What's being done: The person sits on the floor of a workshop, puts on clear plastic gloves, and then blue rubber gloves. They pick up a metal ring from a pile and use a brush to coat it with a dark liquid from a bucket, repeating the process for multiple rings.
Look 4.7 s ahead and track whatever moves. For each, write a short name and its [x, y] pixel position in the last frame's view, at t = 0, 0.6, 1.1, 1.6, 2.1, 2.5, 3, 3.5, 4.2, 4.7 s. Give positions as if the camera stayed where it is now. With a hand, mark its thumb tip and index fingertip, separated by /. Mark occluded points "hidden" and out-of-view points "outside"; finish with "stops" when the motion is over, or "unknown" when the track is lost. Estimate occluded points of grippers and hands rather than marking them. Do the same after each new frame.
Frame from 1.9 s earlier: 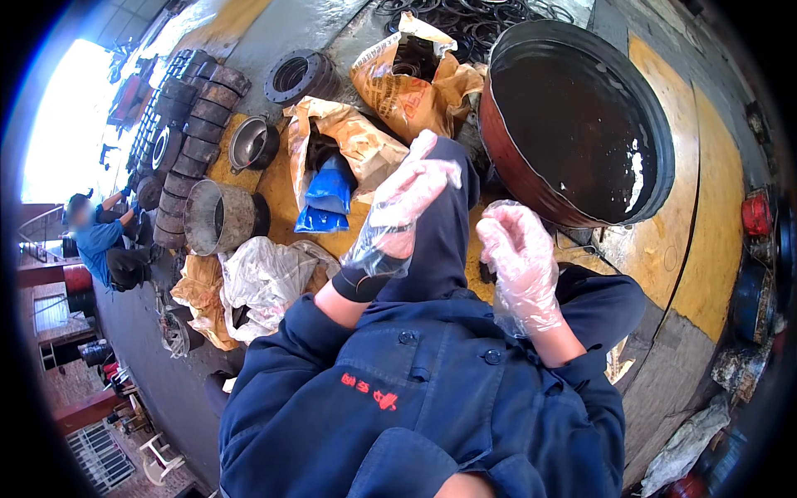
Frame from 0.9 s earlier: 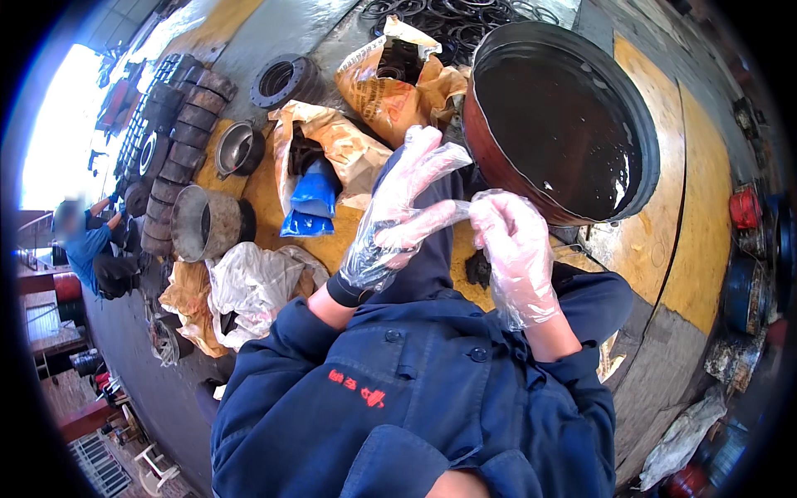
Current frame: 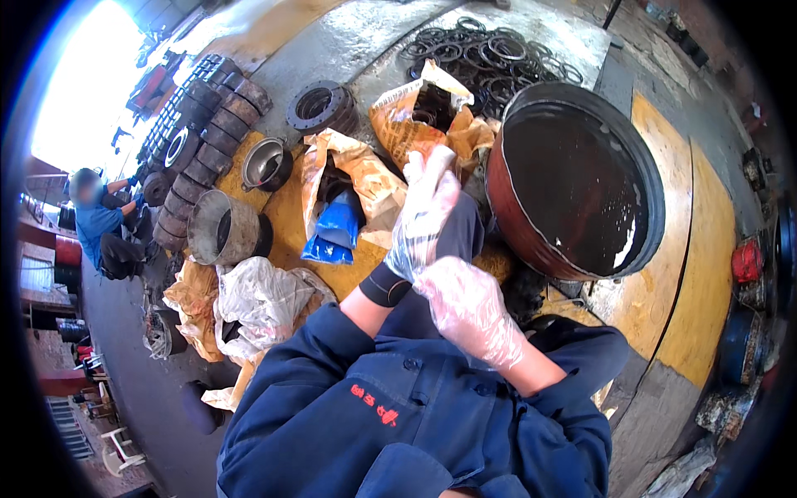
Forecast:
left hand: [461, 203]/[462, 165] [466, 248]/[473, 214] [440, 268]/[457, 242] [442, 289]/[446, 275] [416, 249]/[442, 223] [433, 256]/[452, 228] [448, 265]/[460, 236] [433, 249]/[448, 221] [444, 267]/[461, 244] [442, 281]/[461, 248]
right hand: [430, 289]/[424, 283] [415, 324]/[413, 314] [464, 233]/[466, 224] [452, 261]/[453, 255] [480, 250]/[477, 245] [454, 271]/[453, 268] [458, 277]/[459, 281] [471, 263]/[464, 269] [468, 264]/[455, 276] [485, 257]/[468, 265]

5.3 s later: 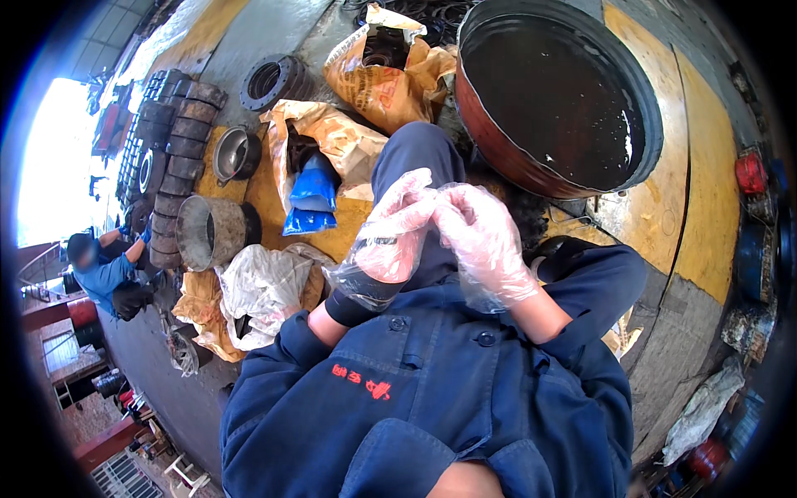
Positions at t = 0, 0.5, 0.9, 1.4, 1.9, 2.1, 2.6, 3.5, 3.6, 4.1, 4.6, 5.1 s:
left hand: [417, 207]/[425, 174] [412, 201]/[423, 178] [412, 206]/[429, 185] [408, 205]/[427, 184] [412, 207]/[437, 191] [412, 209]/[436, 195] [430, 222]/[442, 202] [386, 186]/[417, 167] [392, 189]/[424, 166] [422, 203]/[440, 180] [348, 176]/[387, 141] [374, 188]/[414, 148]
right hand: [443, 203]/[437, 202] [439, 208]/[439, 206] [449, 206]/[443, 215] [444, 212]/[445, 208] [452, 228]/[457, 234] [475, 195]/[472, 194] [453, 210]/[448, 211] [458, 205]/[458, 197] [454, 209]/[454, 204] [448, 230]/[456, 226] [478, 203]/[480, 210] [447, 220]/[448, 213]

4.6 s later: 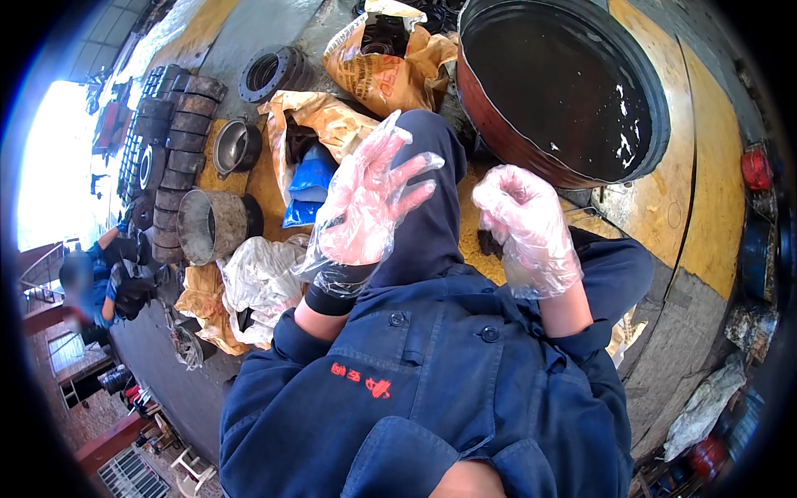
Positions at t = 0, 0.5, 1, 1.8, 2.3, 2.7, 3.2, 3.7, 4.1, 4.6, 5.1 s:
left hand: [343, 168]/[384, 131] [369, 180]/[411, 138] [368, 173]/[415, 136] [360, 163]/[403, 126] [363, 168]/[420, 126] [319, 112]/[354, 69] [327, 94]/[364, 53] [392, 85]/[391, 40] [346, 98]/[394, 41] [352, 89]/[408, 54] [344, 96]/[421, 62]
right hand: [479, 195]/[481, 202] [447, 213]/[448, 205] [449, 214]/[461, 210] [452, 196]/[451, 198] [467, 195]/[468, 203] [412, 240]/[441, 209] [413, 206]/[428, 178] [435, 210]/[437, 208] [421, 223]/[425, 220] [410, 245]/[413, 242] [410, 249]/[411, 247]

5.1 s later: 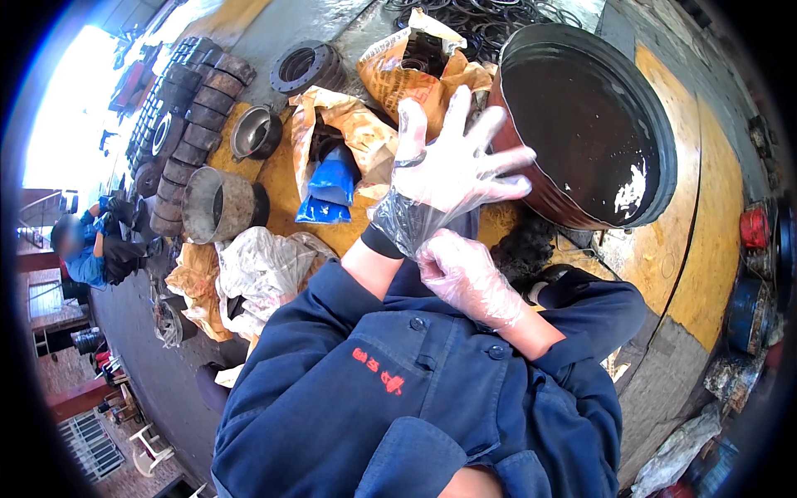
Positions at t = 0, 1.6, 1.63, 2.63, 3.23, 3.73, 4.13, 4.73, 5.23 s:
pair of blue rubber gloves: [329, 186] [329, 186] [329, 186] [329, 186] [334, 181] [333, 173] [336, 162] [308, 150] [500, 86]
left hand: [397, 103]/[470, 87] [371, 129]/[374, 106] [368, 141]/[365, 116] [341, 218]/[341, 219] [325, 197]/[320, 206] [337, 163]/[329, 164] [347, 170]/[337, 168] [286, 156]/[284, 154] [456, 71]/[460, 59]
right hand: [428, 261]/[430, 259] [397, 243]/[395, 236] [393, 248]/[392, 241] [426, 266]/[429, 259] [431, 265]/[433, 257] [437, 258]/[440, 249] [443, 251]/[447, 242] [444, 245]/[447, 235] [469, 229]/[476, 209]

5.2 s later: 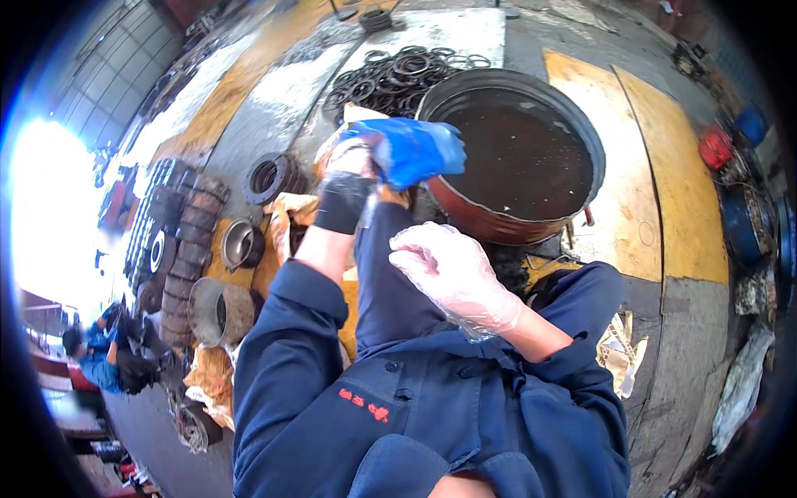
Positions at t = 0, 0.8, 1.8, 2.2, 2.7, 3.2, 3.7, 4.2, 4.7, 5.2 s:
pair of blue rubber gloves: [411, 149] [504, 192] [515, 202] [527, 173] [562, 198] [517, 181] hidden hidden hidden hidden
left hand: [376, 150]/[377, 140] [493, 242]/[505, 223] [501, 262]/[517, 253] [524, 253]/[551, 244] [559, 263]/[568, 216] [421, 196]/[426, 205] [478, 231]/[497, 174] [542, 203]/[549, 166] [518, 129]/[523, 127] [492, 116]/[493, 116]
right hand: [402, 259]/[403, 243] [517, 232]/[514, 222] [523, 194]/[510, 197] [540, 188]/[529, 186] [558, 159]/[551, 155] [560, 150]/[554, 139] [575, 145]/[572, 121] [576, 147]/[560, 120] [530, 129]/[521, 123] [501, 216]/[500, 209]

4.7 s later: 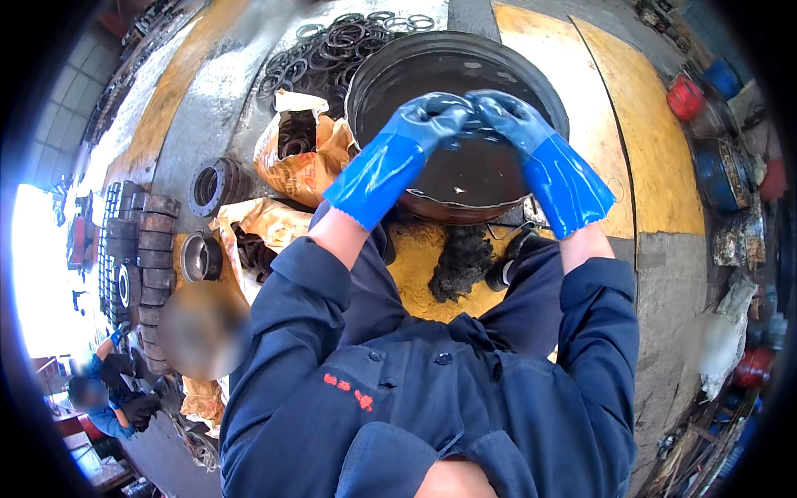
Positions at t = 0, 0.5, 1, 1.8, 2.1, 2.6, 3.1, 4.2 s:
brush with red-tipped black handle: hidden hidden hidden [501, 153] [518, 147] [547, 136] [552, 130] [510, 140]
left hand: [465, 110]/[472, 104] [436, 90]/[438, 89] [448, 94]/[449, 92] [463, 181]/[470, 168] [468, 162]/[466, 139] [459, 138]/[449, 129] [459, 155]/[460, 144] [407, 163]/[421, 149]
right hand: [481, 105]/[470, 97] [457, 192]/[455, 185] [461, 194]/[464, 190] [478, 154]/[480, 166] [506, 144]/[509, 154] [532, 127]/[529, 137] [533, 123]/[529, 130] [504, 144]/[508, 147]

